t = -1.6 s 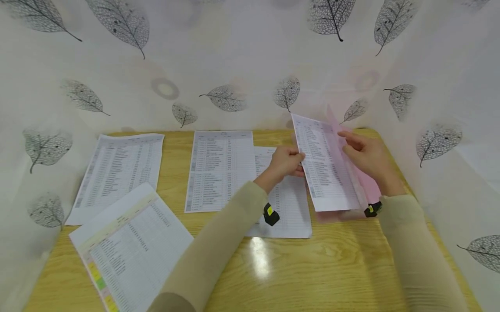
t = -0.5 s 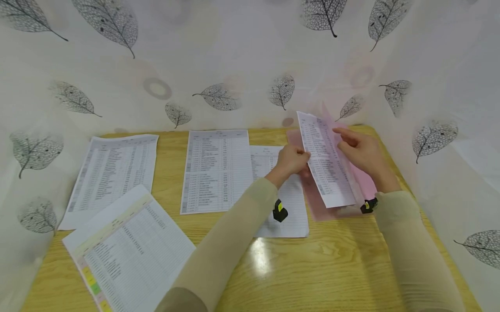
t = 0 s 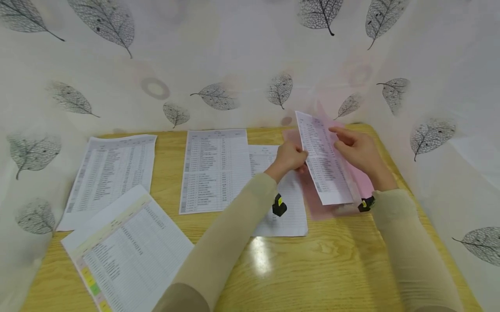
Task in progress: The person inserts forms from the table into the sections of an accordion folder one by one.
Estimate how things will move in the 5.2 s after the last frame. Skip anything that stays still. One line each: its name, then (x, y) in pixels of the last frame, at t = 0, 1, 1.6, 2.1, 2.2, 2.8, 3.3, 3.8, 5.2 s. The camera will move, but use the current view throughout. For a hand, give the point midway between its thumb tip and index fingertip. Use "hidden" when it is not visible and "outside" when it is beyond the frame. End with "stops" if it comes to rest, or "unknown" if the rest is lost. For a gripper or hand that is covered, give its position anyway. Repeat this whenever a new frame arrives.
left hand: (307, 156) (312, 157) (303, 153) (241, 154) (225, 156) (139, 179) (76, 206) (51, 230) (67, 235)

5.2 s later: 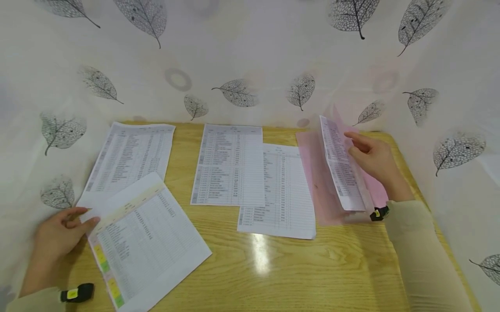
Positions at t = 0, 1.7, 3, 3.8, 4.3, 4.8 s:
form with yellow and green highlights: (144, 240) (151, 236) (175, 219) (242, 197) (270, 183) (275, 182)
left hand: (88, 214) (102, 208) (135, 190) (205, 163) (230, 153) (237, 153)

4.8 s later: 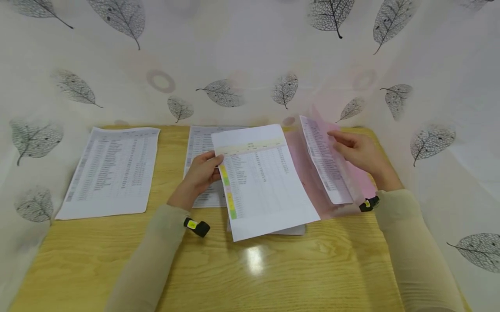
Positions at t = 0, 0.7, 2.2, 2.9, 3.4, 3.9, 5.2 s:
form with yellow and green highlights: (263, 180) (276, 175) (294, 170) (299, 170) (300, 170) (305, 169) (321, 174)
left hand: (223, 153) (239, 148) (264, 142) (272, 149) (274, 151) (279, 149) (304, 155)

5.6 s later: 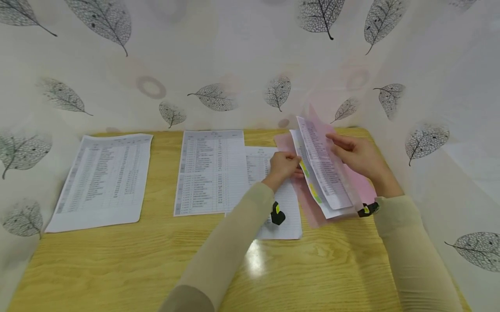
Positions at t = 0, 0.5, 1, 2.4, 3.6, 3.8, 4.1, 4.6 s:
left hand: (301, 158) (303, 158) (292, 158) (174, 164) (177, 169) (177, 169) (178, 171) (178, 167)

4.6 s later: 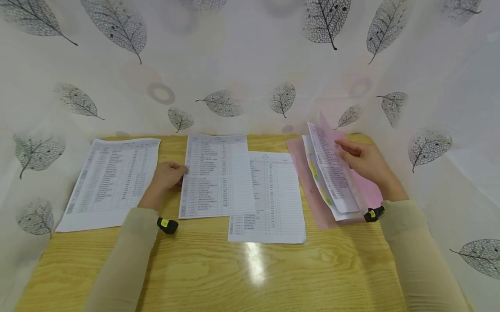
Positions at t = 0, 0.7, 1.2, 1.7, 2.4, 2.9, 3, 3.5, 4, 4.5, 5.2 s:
white printed form: (217, 174) (221, 175) (235, 175) (249, 176) (269, 178) (272, 177) (273, 177) (274, 177) (279, 176) (282, 175) (292, 178)
left hand: (185, 170) (193, 166) (210, 166) (222, 166) (241, 168) (245, 166) (245, 166) (246, 166) (251, 166) (256, 163) (268, 169)

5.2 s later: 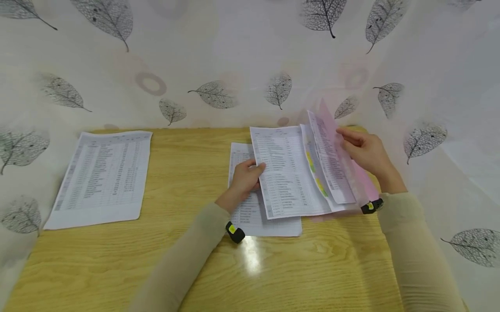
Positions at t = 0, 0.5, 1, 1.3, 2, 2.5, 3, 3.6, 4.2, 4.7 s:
white printed form: (288, 172) (292, 169) (291, 168) (294, 169) (305, 171) (307, 172) (312, 173) (312, 172) (316, 173) (318, 172)
left hand: (264, 162) (268, 158) (270, 158) (274, 160) (289, 164) (293, 164) (301, 164) (295, 167) (304, 168) (308, 168)

